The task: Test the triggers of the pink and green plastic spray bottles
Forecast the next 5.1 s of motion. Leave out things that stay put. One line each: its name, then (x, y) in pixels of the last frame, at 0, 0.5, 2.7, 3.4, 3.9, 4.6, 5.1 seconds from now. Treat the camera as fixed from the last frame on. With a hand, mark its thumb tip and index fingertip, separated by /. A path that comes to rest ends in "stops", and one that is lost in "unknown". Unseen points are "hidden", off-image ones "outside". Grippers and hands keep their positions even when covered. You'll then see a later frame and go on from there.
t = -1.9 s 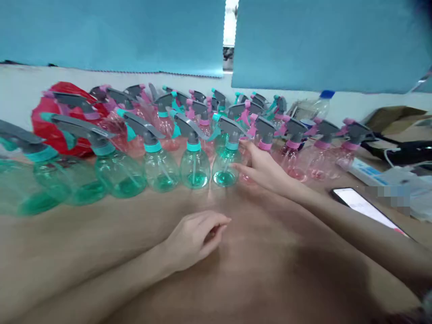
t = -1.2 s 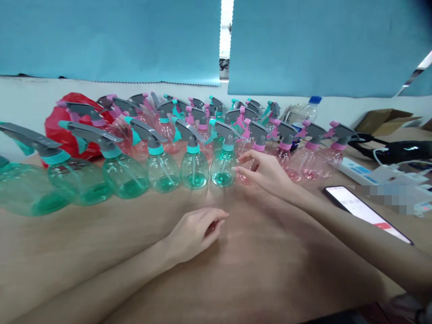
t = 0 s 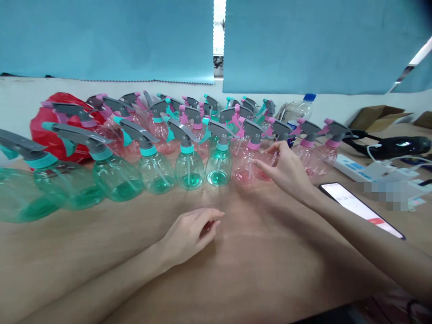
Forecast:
pink spray bottle with grey head: (249, 157) (250, 156) (284, 185) (284, 181) (280, 181) (280, 180) (276, 182)
left hand: (215, 223)/(223, 219) (215, 222)/(223, 214) (243, 229)/(246, 202) (241, 225)/(242, 203) stops
right hand: (256, 160)/(268, 154) (241, 159)/(261, 145) (277, 180)/(262, 160) (280, 175)/(286, 171) (271, 179)/(260, 168) (270, 180)/(252, 160) (267, 182)/(255, 170)

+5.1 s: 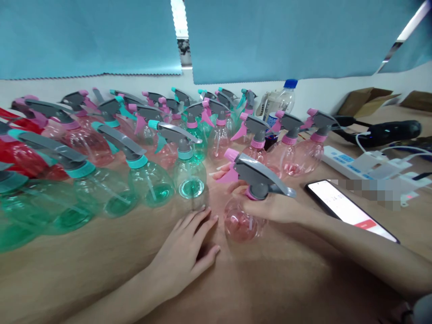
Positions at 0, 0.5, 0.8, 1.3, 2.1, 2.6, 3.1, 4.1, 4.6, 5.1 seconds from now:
right hand: (239, 200)/(223, 187) (244, 201)/(232, 198) (242, 200)/(237, 200) (244, 200)/(242, 202) (246, 199)/(232, 189) (246, 200)/(231, 192) (243, 199)/(219, 173) (245, 200)/(234, 197) (246, 203)/(249, 207) unknown

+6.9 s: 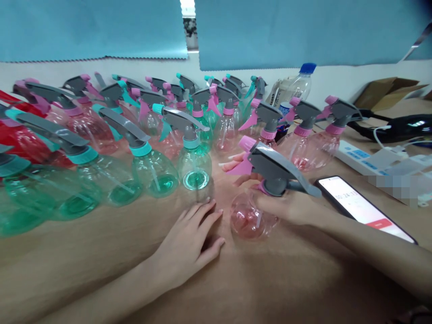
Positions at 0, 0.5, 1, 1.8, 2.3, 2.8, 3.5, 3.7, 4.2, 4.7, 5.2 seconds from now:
right hand: (251, 193)/(229, 178) (254, 194)/(249, 194) unknown

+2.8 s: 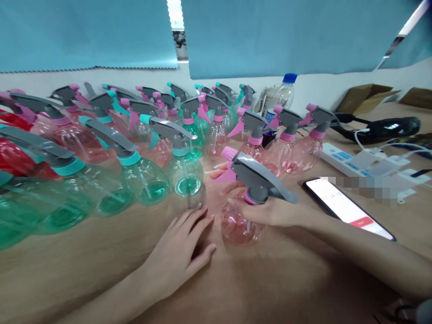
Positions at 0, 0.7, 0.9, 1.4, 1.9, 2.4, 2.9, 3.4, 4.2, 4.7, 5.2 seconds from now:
pink spray bottle with grey head: (248, 205) (249, 205) (249, 205) (249, 205) (250, 207) (247, 208) (246, 209) (248, 209) (222, 165) (218, 157) (219, 155)
right hand: (230, 204)/(220, 173) (227, 204)/(216, 170) (230, 207)/(217, 172) (238, 202)/(235, 190) (239, 203)/(231, 197) (233, 204)/(226, 198) (227, 214)/(222, 185) (250, 249)/(261, 201) (214, 180)/(229, 154) (211, 169)/(226, 148) (269, 158)/(272, 154)

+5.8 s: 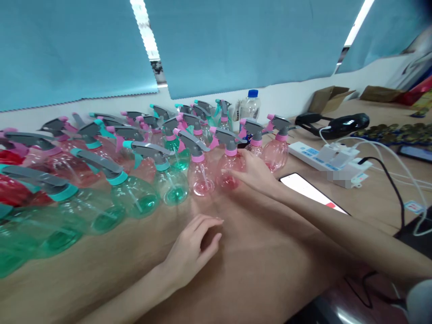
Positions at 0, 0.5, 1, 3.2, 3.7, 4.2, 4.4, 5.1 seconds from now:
pink spray bottle with grey head: (230, 160) (252, 204) (267, 227) (246, 211) (247, 211) (246, 210) stops
left hand: (216, 235)/(223, 227) (249, 241)/(234, 199) (266, 262)/(254, 214) (215, 255)/(218, 229) stops
right hand: (225, 170)/(233, 152) (247, 224)/(256, 196) (249, 232)/(246, 194) (245, 212)/(256, 211) (240, 208)/(240, 207) (241, 206)/(248, 210) (241, 207)/(252, 212) (248, 207)/(244, 207)

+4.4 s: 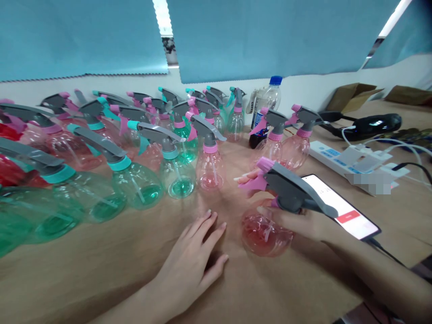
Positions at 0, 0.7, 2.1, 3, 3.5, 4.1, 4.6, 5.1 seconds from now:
right hand: (261, 206)/(275, 214) (269, 208)/(265, 207) (268, 208)/(277, 216) unknown

